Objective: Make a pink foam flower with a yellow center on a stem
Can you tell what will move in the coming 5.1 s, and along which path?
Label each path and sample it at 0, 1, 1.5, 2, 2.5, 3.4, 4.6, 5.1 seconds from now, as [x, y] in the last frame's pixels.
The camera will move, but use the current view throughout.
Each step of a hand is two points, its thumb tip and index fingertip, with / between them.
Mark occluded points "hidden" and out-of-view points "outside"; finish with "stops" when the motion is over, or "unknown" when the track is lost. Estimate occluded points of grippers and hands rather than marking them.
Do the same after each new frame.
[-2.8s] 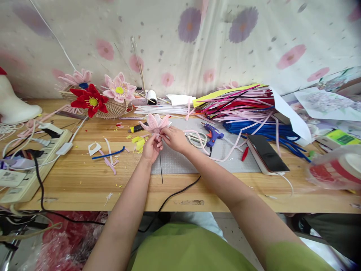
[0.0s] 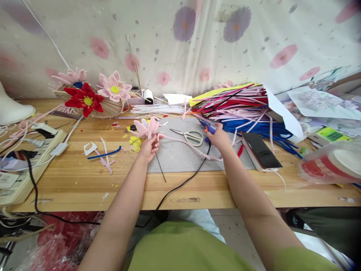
blue hot glue gun: [209, 128] [176, 127] [174, 129] [172, 127] [176, 127] [176, 127] [177, 126] [192, 119]
left hand: [156, 134]/[160, 134] [152, 132]/[154, 134] [152, 131]/[152, 135] [152, 132]/[153, 132] [154, 132]/[154, 131] [158, 135]/[158, 137] [158, 135]/[158, 139] [153, 134]/[156, 133]
right hand: [207, 132]/[214, 125] [175, 138]/[175, 134] [171, 136]/[172, 136] [170, 134]/[174, 137] [173, 134]/[176, 136] [174, 133]/[178, 136] [175, 134]/[179, 135] [190, 125]/[191, 130]

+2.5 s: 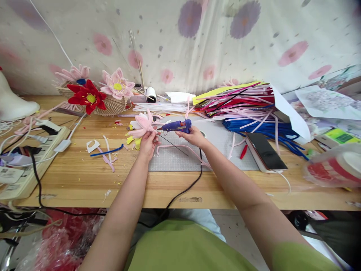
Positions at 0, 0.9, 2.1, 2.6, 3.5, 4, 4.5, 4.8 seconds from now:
pink flower on wire stem: [144, 126] [155, 126] [156, 126] [151, 125] [155, 124] [162, 124] [166, 126] [167, 126]
long pink pipe cleaner: [186, 147] [186, 147] [186, 147] [186, 147] [188, 149] [183, 139] stops
blue hot glue gun: [179, 126] [179, 126] [180, 124] [196, 117] [212, 126] stops
left hand: [156, 130]/[156, 129] [160, 133]/[160, 136] [160, 133]/[160, 137] [155, 133]/[159, 131] [155, 133]/[159, 131] [161, 131]/[164, 133] [163, 130]/[170, 136] [167, 132]/[171, 136]
right hand: [176, 133]/[179, 135] [177, 132]/[181, 135] [177, 132]/[182, 134] [193, 124]/[194, 128] [188, 145]/[190, 143] [175, 136]/[177, 138] stops

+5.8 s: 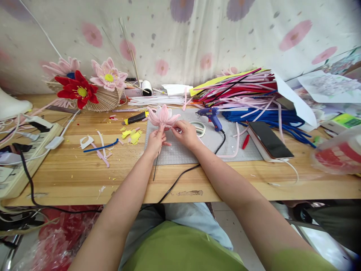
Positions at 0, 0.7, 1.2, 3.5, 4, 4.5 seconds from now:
pink flower on wire stem: [163, 118] [158, 119] [162, 116] [140, 112] [158, 115] [154, 117]
long pink pipe cleaner: [179, 130] [176, 132] [178, 128] hidden [185, 104] [161, 115]
left hand: [165, 124]/[169, 129] [158, 124]/[162, 131] [163, 128]/[159, 134] [149, 125]/[146, 121] [161, 126]/[162, 125] [159, 125]/[160, 126]
right hand: [172, 128]/[172, 130] [169, 131]/[171, 133] [164, 129]/[165, 131] unknown

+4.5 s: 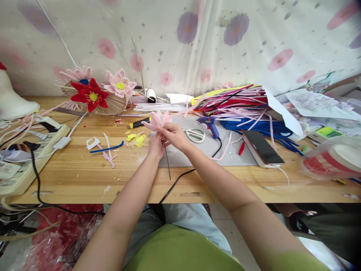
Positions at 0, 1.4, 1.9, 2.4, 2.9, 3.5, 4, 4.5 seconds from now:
pink flower on wire stem: [159, 122] [150, 118] [151, 121] [152, 123] [158, 121] [163, 120] [134, 110] [101, 105]
long pink pipe cleaner: [169, 120] [170, 128] [162, 122] [153, 115] [182, 127] [181, 130] [167, 123] [144, 118]
left hand: [164, 130]/[165, 131] [155, 128]/[156, 128] unknown

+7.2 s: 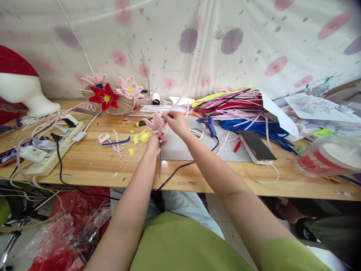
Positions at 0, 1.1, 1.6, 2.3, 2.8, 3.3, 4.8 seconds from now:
pink flower on wire stem: [157, 125] [164, 119] [161, 122] [159, 125] [160, 122] [157, 121] [162, 121]
long pink pipe cleaner: [172, 109] hidden [151, 123] [170, 106] [179, 126] [175, 128] [177, 125]
left hand: [161, 132]/[162, 133] [167, 130]/[165, 123] unknown

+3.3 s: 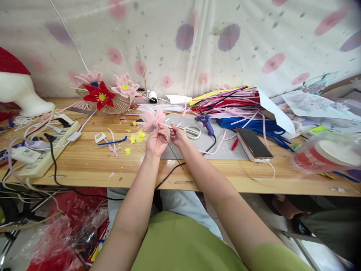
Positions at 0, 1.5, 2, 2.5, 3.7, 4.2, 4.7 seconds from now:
pink flower on wire stem: [153, 120] [158, 120] [167, 120] [151, 126] [159, 122] [156, 120] [150, 124]
long pink pipe cleaner: [171, 127] [174, 124] [164, 120] [151, 115] hidden hidden hidden
left hand: [160, 129]/[160, 124] [162, 128]/[162, 128] [165, 120]/[169, 121] [158, 129]/[160, 128] [162, 131]/[157, 122] [160, 125]/[160, 126] [158, 127]/[157, 129]
right hand: [173, 125]/[172, 127] [180, 122]/[180, 126] unknown

